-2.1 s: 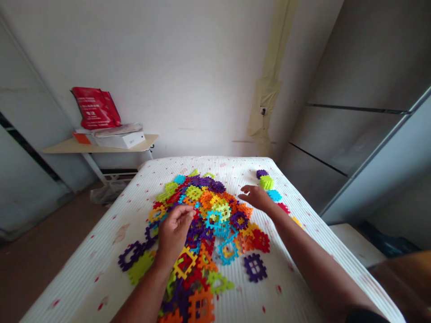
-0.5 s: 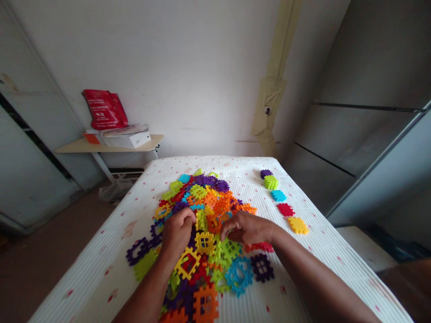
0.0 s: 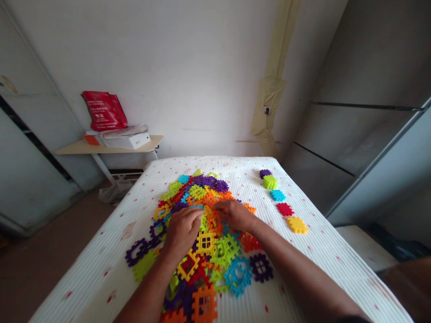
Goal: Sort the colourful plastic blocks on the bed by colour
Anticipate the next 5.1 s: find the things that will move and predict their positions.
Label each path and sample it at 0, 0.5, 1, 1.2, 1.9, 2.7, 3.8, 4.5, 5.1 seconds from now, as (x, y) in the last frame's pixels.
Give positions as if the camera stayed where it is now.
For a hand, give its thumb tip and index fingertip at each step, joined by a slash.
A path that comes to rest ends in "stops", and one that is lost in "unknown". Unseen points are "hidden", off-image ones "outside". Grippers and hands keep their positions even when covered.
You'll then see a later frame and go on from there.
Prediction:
solid yellow square block: hidden hidden (204, 203) (202, 204) (198, 208) (218, 214) (297, 223) stops
left hand: (198, 216)/(205, 212) (198, 216)/(203, 213) (195, 212)/(197, 208) (192, 209)/(192, 209) (190, 210)/(188, 206) (203, 219)/(203, 214) (200, 217)/(200, 214) (199, 216)/(200, 214) (191, 213)/(196, 209)
right hand: (220, 215)/(211, 213) (212, 212)/(206, 205) (212, 202)/(211, 199) (210, 203)/(210, 204) (213, 208)/(205, 208) (214, 221)/(215, 201) (295, 224)/(301, 220) stops

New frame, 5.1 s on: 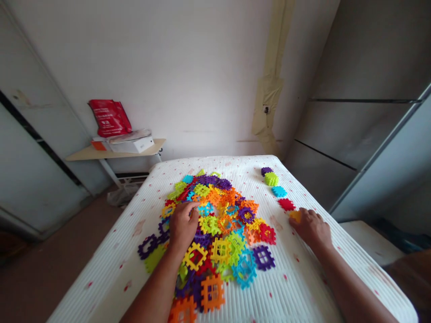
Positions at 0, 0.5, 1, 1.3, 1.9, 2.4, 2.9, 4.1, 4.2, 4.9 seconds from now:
solid yellow square block: hidden (203, 206) (203, 206) (204, 205) (206, 206) (196, 204) (199, 204) (300, 215) stops
left hand: (196, 209)/(200, 206) (203, 215)/(205, 212) (202, 215)/(206, 216) (201, 214)/(207, 212) (199, 207)/(199, 198) (191, 204)/(189, 205) (192, 204)/(188, 206) (195, 203)/(192, 198) (195, 203)/(193, 198) (192, 203)/(191, 201)
right hand: (293, 218)/(299, 215) (289, 210)/(293, 202) (226, 204)/(219, 206) (213, 207)/(209, 203) (210, 203)/(208, 200) (203, 205)/(203, 196) (195, 214)/(198, 196) (298, 218)/(303, 217) (298, 218)/(303, 217) (239, 203)/(234, 206)

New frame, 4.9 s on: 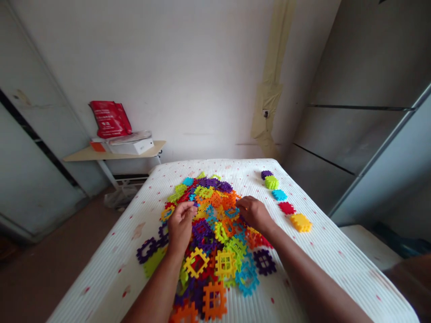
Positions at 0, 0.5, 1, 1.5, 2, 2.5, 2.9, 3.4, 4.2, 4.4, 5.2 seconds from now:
solid yellow square block: hidden hidden (216, 202) (204, 209) (202, 207) (235, 203) (304, 217) (302, 219) stops
left hand: (194, 206)/(192, 204) (194, 207)/(193, 205) (195, 207)/(194, 205) (199, 207)/(198, 204) (195, 207)/(191, 207) (197, 207)/(194, 201) (197, 207)/(195, 201) (197, 207)/(194, 201) (195, 216)/(200, 213) (191, 216)/(198, 205) (191, 213)/(196, 201)
right hand: (240, 206)/(235, 209) (216, 210)/(224, 203) (215, 209)/(217, 198) (211, 218)/(198, 199) (201, 217)/(199, 199) (233, 214)/(235, 197) (301, 218)/(305, 210) (301, 222)/(304, 216) (224, 209)/(220, 211) (208, 211)/(208, 209) (210, 195)/(212, 203)

